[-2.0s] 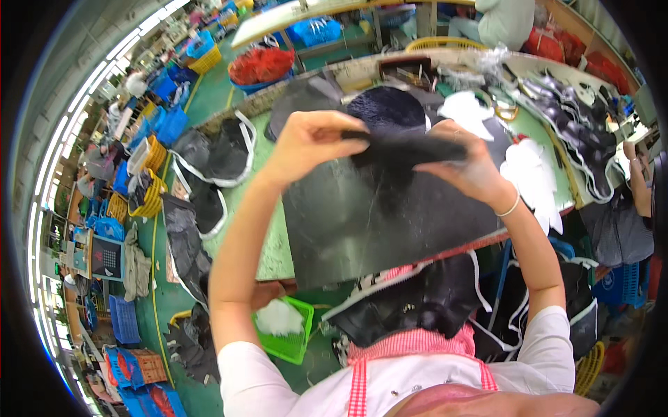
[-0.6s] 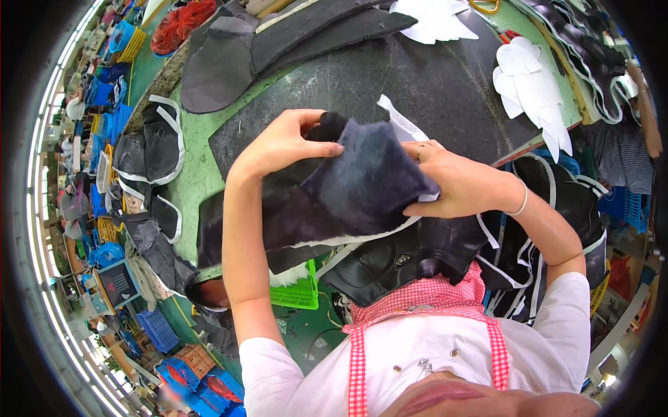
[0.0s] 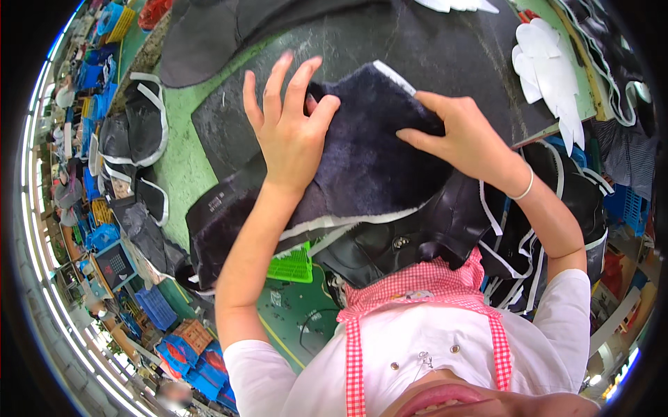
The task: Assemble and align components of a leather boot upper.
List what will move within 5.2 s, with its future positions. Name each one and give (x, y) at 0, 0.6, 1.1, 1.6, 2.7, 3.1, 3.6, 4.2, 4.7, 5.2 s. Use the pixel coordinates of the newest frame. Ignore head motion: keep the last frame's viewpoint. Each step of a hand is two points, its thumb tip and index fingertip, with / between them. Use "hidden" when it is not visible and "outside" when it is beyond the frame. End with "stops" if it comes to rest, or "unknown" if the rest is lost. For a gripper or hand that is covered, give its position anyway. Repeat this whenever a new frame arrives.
black leather boot upper with fur lining: (344, 172) (330, 174) (348, 147) (386, 171) (423, 232) (388, 222) (409, 226) stops
black leather boot upper with white edging: (134, 127) (134, 127) (134, 127) (134, 127) (134, 127) (134, 127) (134, 127) (134, 127) (132, 133) (246, 98)
pale crescent toe stiffener: hidden hidden hidden hidden hidden hidden outside hidden (481, 2) outside
left hand: (321, 103)/(330, 104) (308, 240)/(321, 199) (309, 224)/(295, 201) (268, 259)/(258, 212) (345, 273)/(350, 250) (326, 285)/(319, 310) (446, 78)/(431, 89) (476, 69)/(467, 35) (161, 150)/(149, 131) (285, 152)/(286, 120)
right hand: (407, 137)/(416, 111) (422, 214)/(380, 170) (425, 180)/(404, 148) (486, 167)/(487, 147) (453, 240)/(448, 203) (433, 230)/(429, 220) (443, 4)/(442, 2) unknown

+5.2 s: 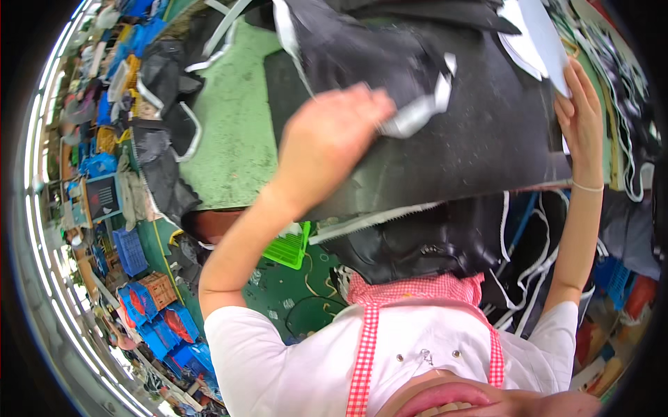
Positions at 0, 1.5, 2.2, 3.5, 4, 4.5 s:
black leather boot upper with white edging: (360, 60) (362, 97) (371, 89) stops
pale crescent toe stiffener: (543, 36) (412, 150) (418, 148) (460, 130) stops
left hand: (365, 125)/(380, 96) (333, 153)/(347, 122) (387, 175)/(397, 122) (548, 189)/(570, 155) (550, 188)/(571, 157) (551, 181)/(572, 154)
right hand: (571, 71)/(558, 59) (460, 138)/(457, 117) (440, 120)/(442, 100) (585, 104)/(588, 103) (589, 112)/(593, 108) (595, 112)/(595, 106)

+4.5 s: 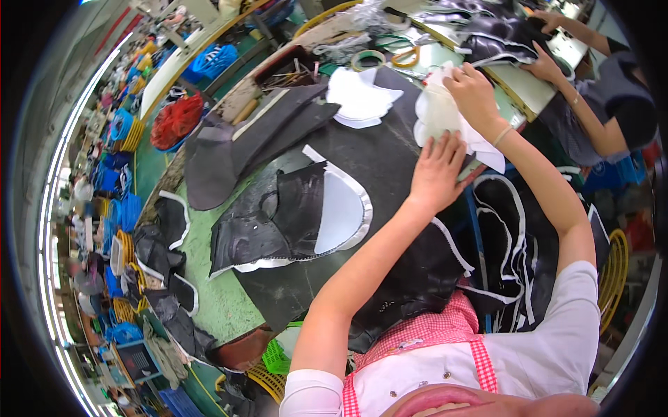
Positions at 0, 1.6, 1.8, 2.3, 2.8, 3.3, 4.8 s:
black leather boot upper with white edging: (282, 217) (284, 225) (330, 215) (331, 198) (329, 202) (357, 189) (333, 240)
pale crescent toe stiffener: (340, 213) (340, 213) (340, 213) (340, 213) (340, 213) (340, 213) (393, 155)
white notched heel stiffener: (444, 92) (429, 97) (391, 97) (320, 234) (329, 236) (317, 232) hidden
left hand: (466, 179)/(464, 142) (280, 267)/(271, 240) (338, 267)/(332, 236) (289, 237)/(296, 248) (300, 247)/(288, 248) (317, 237)/(309, 220) (308, 221)/(301, 206)
right hand: (458, 86)/(455, 82) (458, 103)/(448, 102) (424, 105)/(411, 106) (338, 211)/(354, 217) (357, 222)/(363, 210) (330, 234)/(320, 221) (343, 177)/(324, 142)

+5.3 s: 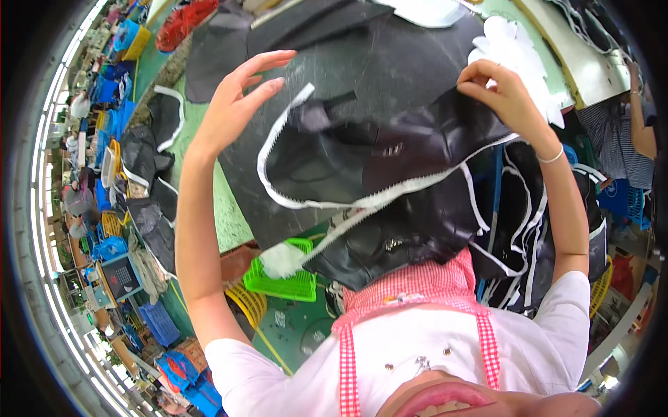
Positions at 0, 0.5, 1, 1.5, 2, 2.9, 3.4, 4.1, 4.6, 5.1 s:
black leather boot upper with white edging: (391, 151) (372, 163) (365, 176) (349, 105) (368, 155) (332, 262) (341, 232) (342, 231) (320, 267) (327, 262)
dark gray boot lining with tape strip: (250, 36) (250, 36) (250, 36) (264, 20) (165, 153) (273, 157) (245, 126) (258, 126) (270, 166) (289, 136)
left hand: (285, 82)/(295, 58) (337, 127)/(329, 113) (354, 123)/(349, 113) (246, 23)/(243, 25) (236, 106)/(229, 82) (241, 139)/(244, 139) (270, 170)/(277, 143) (287, 179)/(282, 158) (256, 209)/(243, 207) (264, 206)/(251, 198)
right hand: (467, 89)/(469, 86) (369, 122)/(367, 85) (370, 110)/(371, 96) (324, 42)/(327, 35) (340, 112)/(344, 106) (329, 227)/(319, 217) (311, 152)/(305, 136) (314, 154)/(318, 139) (335, 201)/(364, 179) (340, 197)/(366, 176)

